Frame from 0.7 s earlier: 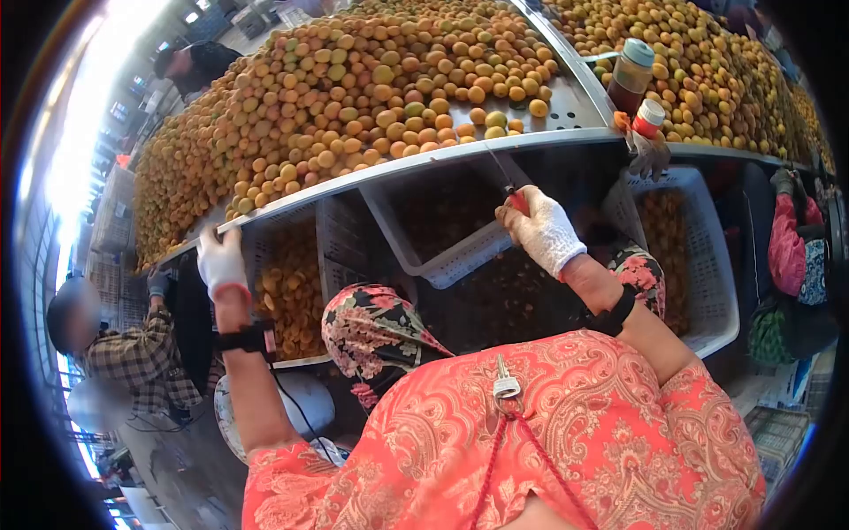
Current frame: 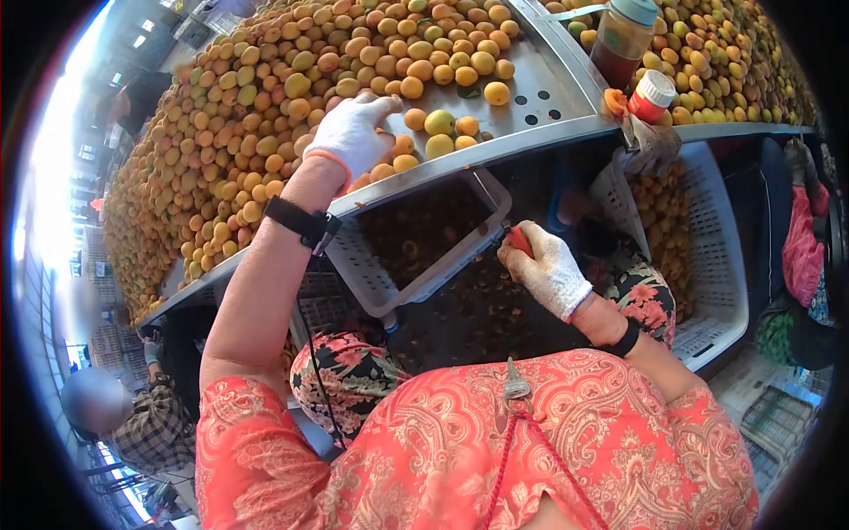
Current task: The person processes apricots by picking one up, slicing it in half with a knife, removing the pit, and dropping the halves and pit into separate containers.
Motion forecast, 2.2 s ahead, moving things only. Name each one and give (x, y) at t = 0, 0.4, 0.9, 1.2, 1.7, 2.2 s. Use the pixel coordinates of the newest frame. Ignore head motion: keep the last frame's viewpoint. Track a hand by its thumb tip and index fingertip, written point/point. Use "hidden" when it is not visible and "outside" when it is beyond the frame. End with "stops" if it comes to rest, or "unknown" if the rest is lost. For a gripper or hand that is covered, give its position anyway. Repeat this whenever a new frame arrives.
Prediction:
small knife with red handle: (505, 227) (516, 221) (483, 318) (465, 365) (443, 344) (443, 339)
yellow-orange apricot: hidden hidden (423, 305) (401, 354) (398, 358) (403, 301)
left hand: (387, 135)/(397, 105) (397, 145)/(396, 134) (439, 339)/(429, 259) (419, 384)/(400, 317) (379, 361)/(399, 336) (366, 308)/(428, 283)
right hand: (503, 251)/(511, 242) (517, 253)/(518, 250) (488, 364)/(503, 350) (472, 406)/(490, 393) (456, 383)/(473, 367) (450, 373)/(467, 353)

